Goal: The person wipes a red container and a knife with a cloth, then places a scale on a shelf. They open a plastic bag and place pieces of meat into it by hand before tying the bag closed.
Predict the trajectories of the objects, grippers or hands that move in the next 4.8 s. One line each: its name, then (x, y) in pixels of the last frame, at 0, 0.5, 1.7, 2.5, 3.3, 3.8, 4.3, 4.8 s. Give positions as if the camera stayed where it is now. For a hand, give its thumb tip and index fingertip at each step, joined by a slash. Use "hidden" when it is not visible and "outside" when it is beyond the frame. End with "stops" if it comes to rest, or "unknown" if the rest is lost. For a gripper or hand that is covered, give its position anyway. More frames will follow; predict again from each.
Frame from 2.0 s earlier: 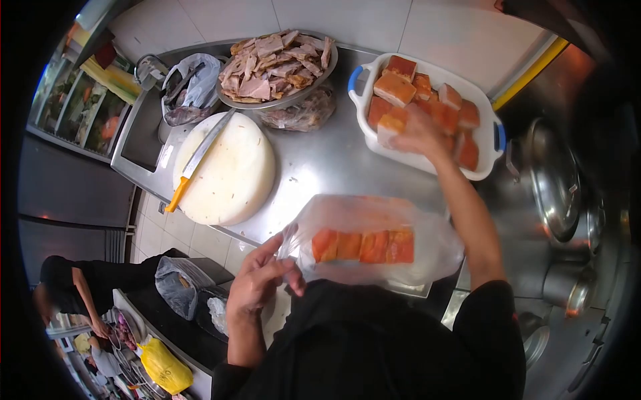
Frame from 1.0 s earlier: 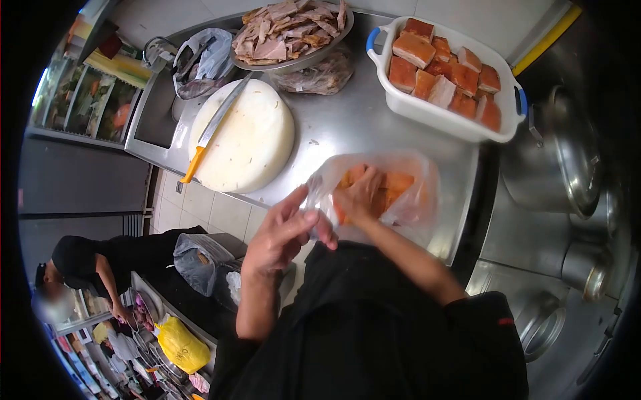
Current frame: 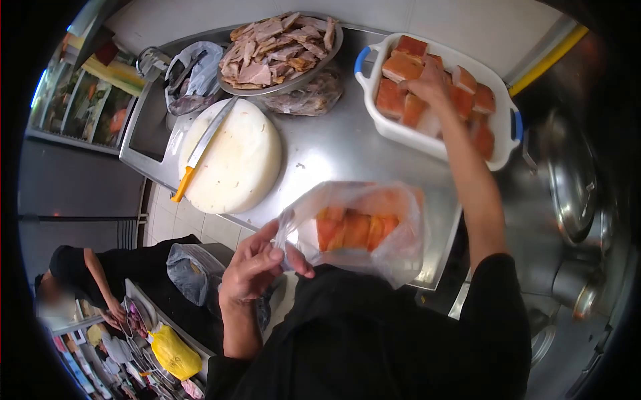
translucent plastic bag: (356, 228) (327, 230) (353, 219) (338, 219) (354, 235) (368, 223) (354, 227) (345, 241)
pork belly chunk: (403, 68) (408, 77) (357, 233) stops
pork belly chunk: (411, 47) (411, 47) (411, 47) (433, 111) (384, 220) (382, 232) stops
pork belly chunk: (483, 138) (483, 138) (483, 138) (483, 138) (483, 138) (480, 137) (492, 139) (415, 208)
left hand: (275, 253)/(297, 219) (270, 249)/(291, 218) (280, 255)/(297, 219) (279, 246)/(298, 212) (285, 265)/(300, 225) (277, 258)/(291, 222) (276, 256)/(292, 221) (280, 266)/(296, 232)
right hand: (401, 86)/(424, 61) (416, 77)/(408, 74) (408, 84)/(419, 58) (441, 131)/(423, 101) (386, 215)/(384, 183) (477, 148)/(482, 117) (499, 173)/(482, 118) (419, 227)/(414, 203)

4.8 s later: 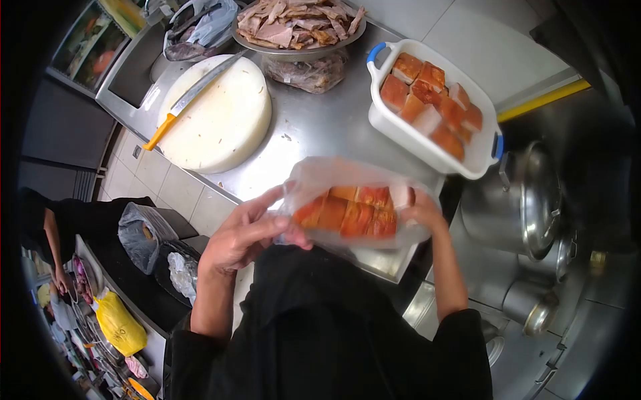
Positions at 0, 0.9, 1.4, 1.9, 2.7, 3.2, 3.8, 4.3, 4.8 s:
translucent plastic bag: (353, 205) (372, 210) (366, 208) (366, 206) (384, 193) (371, 200) (370, 199) (378, 196) (380, 203)
pork belly chunk: (401, 196) (401, 201) (405, 202) (405, 202) (405, 202) (393, 217) (391, 216) (399, 214) (396, 218)
left hand: (284, 220)/(294, 191) (303, 224)/(310, 193) (301, 214)/(302, 186) (307, 218)/(297, 189) (417, 237)/(424, 220) (395, 211)/(401, 198) (391, 202)/(387, 194) (403, 212)/(406, 192) (360, 194)/(340, 151)
right hand: (399, 216)/(396, 193) (404, 211)/(410, 195) (427, 219)/(436, 209) (429, 214)/(442, 194) (460, 205)/(461, 199) (459, 224)/(460, 215) (459, 220)/(459, 210) (465, 217)/(466, 204) (462, 215)/(461, 196)

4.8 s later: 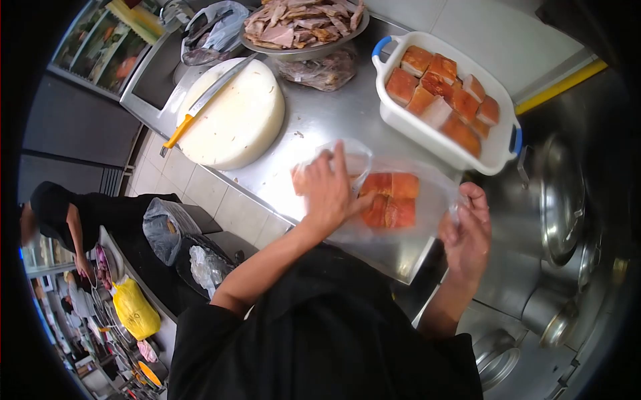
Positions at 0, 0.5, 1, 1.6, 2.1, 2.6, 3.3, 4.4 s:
translucent plastic bag: (376, 195) (365, 194) (370, 188) (339, 182) (360, 181) (373, 170) (365, 170) (351, 183)
pork belly chunk: (464, 103) (464, 103) (464, 103) (464, 103) (464, 103) (464, 103) (463, 100) (310, 203)
left hand: (362, 188)/(338, 143) (270, 206)/(301, 167) (270, 212)/(310, 154) (268, 211)/(305, 161) (264, 204)/(304, 158) (268, 209)/(304, 156) (270, 207)/(295, 163) (261, 186)/(301, 174)
right hand: (462, 208)/(463, 188) (471, 226)/(481, 203) (464, 205)/(484, 186) (310, 184)/(319, 168) (314, 194)/(321, 168) (466, 88)/(485, 94) (453, 106)/(469, 87) (310, 221)/(314, 189)

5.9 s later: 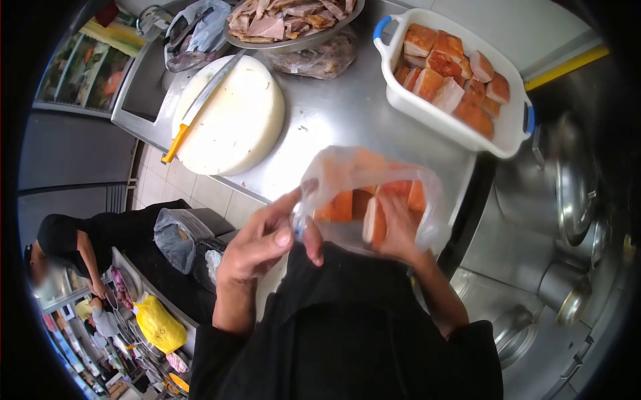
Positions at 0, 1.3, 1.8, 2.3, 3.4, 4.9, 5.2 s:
translucent plastic bag: (369, 198) (402, 177) (396, 177) (389, 176) (370, 193) (353, 219) (374, 209)
pork belly chunk: (378, 220) (365, 212) stops
pork belly chunk: (429, 84) (429, 84) (429, 84) (424, 81) (396, 212) (392, 217) (392, 217)
pale-sided pork belly chunk: (448, 96) (449, 94) (481, 118) stops
left hand: (287, 237)/(319, 190) (294, 238)/(322, 184) (281, 236)/(312, 183) (287, 237)/(315, 184) (287, 256)/(320, 195) (268, 263)/(310, 202) (259, 253)/(301, 194)
right hand: (375, 235)/(379, 192) (437, 88)/(459, 82) (473, 106)/(489, 104) (418, 86)/(443, 76) (391, 222)/(410, 194) (388, 244)/(412, 215) (426, 239)/(437, 200)

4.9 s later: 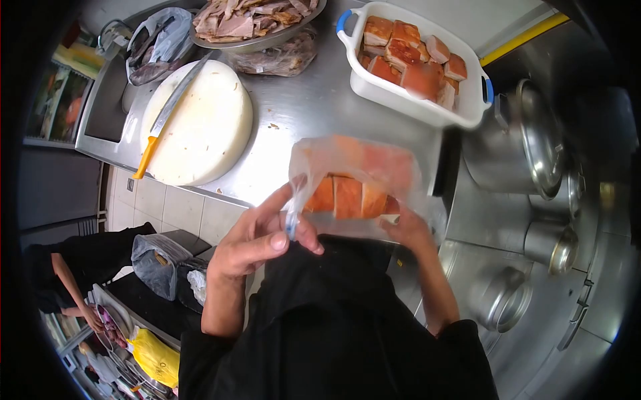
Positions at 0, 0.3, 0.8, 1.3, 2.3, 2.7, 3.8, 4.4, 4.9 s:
translucent plastic bag: (356, 185) (368, 178) (389, 157) (380, 140) (368, 191) (334, 205) (371, 193) (380, 192) (378, 193)
pork belly chunk: (378, 31) (378, 31) (378, 31) (374, 30) (403, 199) (397, 207) (399, 199) stops
left hand: (281, 241)/(305, 181) (270, 231)/(294, 174) (297, 223)/(296, 170) (324, 214)/(302, 168) (289, 247)/(302, 184) (277, 258)/(299, 196) (409, 215)/(413, 189) (406, 208)/(411, 179) (398, 199)/(395, 163)
right hand: (377, 222)/(394, 191) (418, 203)/(420, 166) (417, 40)/(428, 32) (377, 42)/(376, 15) (402, 216)/(398, 173) (396, 223)/(394, 188) (465, 208)/(458, 223) (477, 206)/(463, 216) (484, 195)/(464, 199)

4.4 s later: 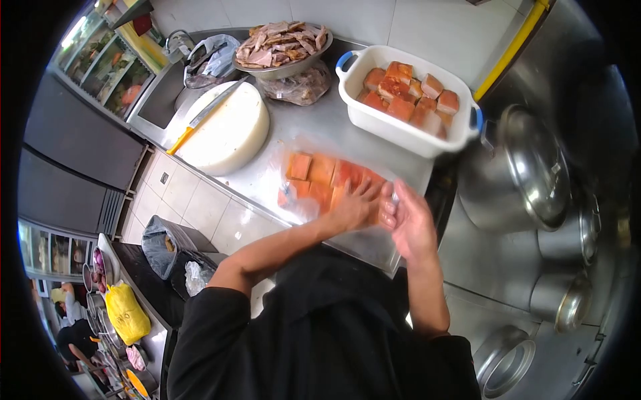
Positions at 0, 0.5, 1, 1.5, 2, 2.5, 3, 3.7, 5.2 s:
translucent plastic bag: (333, 185) (327, 182) (339, 176) (328, 173) (298, 154) (290, 141) (310, 148) (341, 138) (333, 161)
left hand: (376, 223)/(383, 196) (365, 209)/(367, 176) (290, 178)/(266, 161) (245, 156)/(262, 160) (239, 127)/(265, 134) (254, 106)/(268, 114) (299, 112)/(298, 129) (361, 94)/(334, 110) (321, 163)/(316, 178)
right hand: (400, 182)/(385, 193) (395, 161)/(381, 171) (415, 177)/(391, 170) (415, 183)/(394, 168) (401, 165)/(394, 164) (393, 173)/(390, 179) (329, 165)/(346, 176) (281, 142)/(294, 157) (331, 171)/(329, 176)

